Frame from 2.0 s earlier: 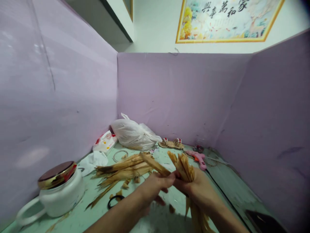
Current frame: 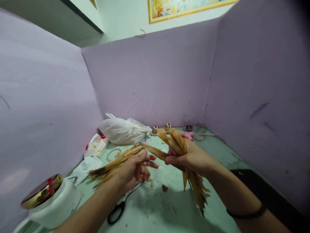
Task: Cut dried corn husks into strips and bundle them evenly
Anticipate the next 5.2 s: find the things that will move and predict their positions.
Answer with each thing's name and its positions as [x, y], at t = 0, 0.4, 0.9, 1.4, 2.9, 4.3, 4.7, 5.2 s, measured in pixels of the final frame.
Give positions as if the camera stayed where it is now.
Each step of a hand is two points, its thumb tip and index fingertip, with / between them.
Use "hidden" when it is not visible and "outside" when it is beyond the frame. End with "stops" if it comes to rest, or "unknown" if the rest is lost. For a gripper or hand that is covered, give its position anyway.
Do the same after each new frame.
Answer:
black-handled scissors: [120, 207] [120, 207] [120, 207] [120, 207] [131, 175] [137, 193] [138, 191] [139, 188]
bundle of trimmed corn husks: [188, 165] [174, 172] [169, 178] [169, 173] [177, 167] [176, 178] [178, 178] [175, 180]
dark-tipped corn husk: [160, 155] [153, 177] [154, 180] [150, 177] [155, 149] [148, 170] [152, 168] [148, 172]
left hand: [149, 151]/[153, 160] [152, 171]/[156, 175] [155, 170]/[153, 173] [149, 165]/[145, 169] [128, 169]/[134, 172] [138, 204]/[146, 187] [137, 201]/[144, 186] [138, 204]/[143, 188]
right hand: [165, 163]/[176, 160] [156, 153]/[159, 151] [152, 160]/[156, 158] [153, 156]/[157, 155] [159, 154]/[160, 152] [152, 172]/[158, 168] [154, 169]/[155, 162] [152, 174]/[157, 170]

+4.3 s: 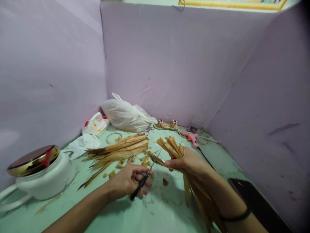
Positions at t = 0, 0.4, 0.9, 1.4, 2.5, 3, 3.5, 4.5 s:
black-handled scissors: [143, 181] [144, 179] [145, 176] [135, 162] [111, 144] [162, 206] [119, 183] [127, 114]
bundle of trimmed corn husks: [194, 176] [194, 176] [193, 178] [194, 174] [192, 167] [192, 166] [191, 164] [182, 158]
dark-tipped corn husk: [160, 161] [164, 159] [161, 163] [166, 153] hidden hidden hidden hidden
left hand: [146, 193]/[152, 177] [144, 190]/[150, 175] [144, 193]/[148, 176] [139, 169]/[138, 157] [114, 148]/[112, 145] [158, 211]/[158, 205] [111, 189]/[114, 186] [128, 123]/[125, 114]
right hand: [165, 164]/[172, 161] [166, 161]/[167, 154] [165, 166]/[171, 163] [169, 157]/[170, 155] [178, 153]/[181, 146] unknown

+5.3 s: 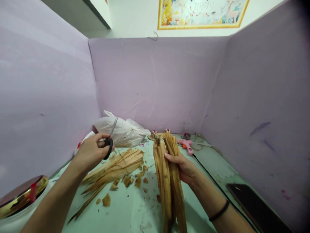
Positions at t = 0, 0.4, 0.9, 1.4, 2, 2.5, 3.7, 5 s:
black-handled scissors: [109, 141] [135, 152] [135, 154] [108, 145] [117, 143] [125, 178] [129, 177] [132, 178]
bundle of trimmed corn husks: [175, 177] [169, 179] [162, 186] [166, 187] [164, 180] [183, 175] [182, 177] [182, 182]
layered corn husk: [163, 178] [157, 182] [146, 194] [150, 199] stops
wide corn husk: hidden hidden hidden [124, 192] [140, 157] [155, 150] [151, 159] [148, 168]
left hand: [116, 149]/[113, 139] [141, 159]/[139, 149] [137, 163]/[138, 153] [112, 153]/[114, 139] [123, 148]/[120, 139] [130, 180]/[134, 175] [131, 186]/[138, 173] [135, 192]/[139, 177]
right hand: [164, 156]/[161, 151] [158, 160]/[157, 157] [149, 170]/[155, 166] [153, 169]/[156, 166] [148, 174]/[149, 170] [162, 157]/[167, 157] [158, 166]/[156, 156] [157, 174]/[154, 166]

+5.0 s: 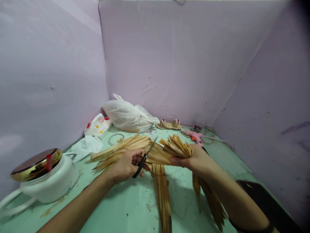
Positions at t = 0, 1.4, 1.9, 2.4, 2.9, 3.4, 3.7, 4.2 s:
black-handled scissors: [143, 161] [141, 146] [156, 153] [134, 140] [137, 147] [137, 167] stops
bundle of trimmed corn husks: [200, 172] [201, 167] [183, 185] [181, 174] [179, 161] [184, 164] [186, 170] [189, 175]
wide corn husk: [161, 154] [192, 127] hidden hidden hidden hidden hidden hidden
narrow corn husk strip: hidden hidden hidden [141, 173] [158, 150] [187, 164] [194, 166] [197, 167]
left hand: [146, 175]/[150, 161] [147, 152]/[144, 144] [156, 163]/[155, 156] [141, 145]/[136, 136] [145, 148]/[140, 145] [142, 174]/[148, 160] [141, 175]/[147, 158] [139, 176]/[145, 158]
right hand: [171, 161]/[167, 153] [180, 148]/[186, 145] [164, 168]/[163, 165] unknown

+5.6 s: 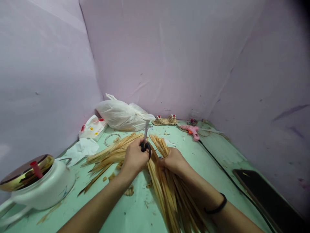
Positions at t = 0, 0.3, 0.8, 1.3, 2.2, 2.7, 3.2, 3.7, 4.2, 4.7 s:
black-handled scissors: [145, 144] [141, 147] [147, 146] [132, 136] [126, 166] [131, 166] [124, 155] [147, 149] [146, 154] [138, 152]
bundle of trimmed corn husks: hidden [176, 182] [176, 184] [177, 181] [179, 165] [176, 169] [187, 168] [174, 181] stops
layered corn husk: [160, 189] [160, 189] [160, 189] [160, 189] [160, 189] [160, 189] [160, 189] [160, 189] [161, 183] [155, 176]
pale corn husk strip: hidden hidden hidden [152, 179] [166, 170] [169, 170] hidden hidden hidden hidden
left hand: [147, 152]/[147, 146] [143, 154]/[145, 149] [146, 154]/[148, 144] [137, 142]/[137, 131] [129, 172]/[137, 158] [133, 177]/[140, 161] [131, 162]/[129, 152] [148, 155]/[147, 148] [149, 163]/[148, 156] [143, 156]/[141, 147]

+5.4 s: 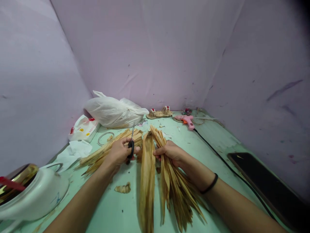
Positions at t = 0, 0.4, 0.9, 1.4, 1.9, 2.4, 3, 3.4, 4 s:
black-handled scissors: [131, 145] [137, 149] [138, 149] [137, 149] [137, 148] [132, 145] [132, 145] [129, 142] [139, 146]
bundle of trimmed corn husks: [170, 171] [171, 172] [167, 175] [164, 170] [163, 172] [165, 168] [166, 171] [166, 170] [164, 167]
layered corn husk: [147, 175] [146, 176] [149, 182] [149, 176] [147, 176] [151, 175] [143, 175] [140, 172] [139, 172]
left hand: [142, 148]/[135, 142] [144, 156]/[140, 146] [144, 156]/[142, 144] [144, 155]/[141, 148] [143, 157]/[141, 147] [141, 152]/[137, 143] [139, 152]/[135, 142] [137, 149]/[132, 139] [144, 153]/[141, 145]
right hand: [154, 154]/[158, 153] [154, 152]/[157, 152] [143, 160]/[142, 151] [149, 157]/[151, 153] [148, 157]/[151, 154] [151, 153]/[154, 150] [151, 155]/[149, 151] [151, 152]/[153, 148] [151, 153]/[154, 151]

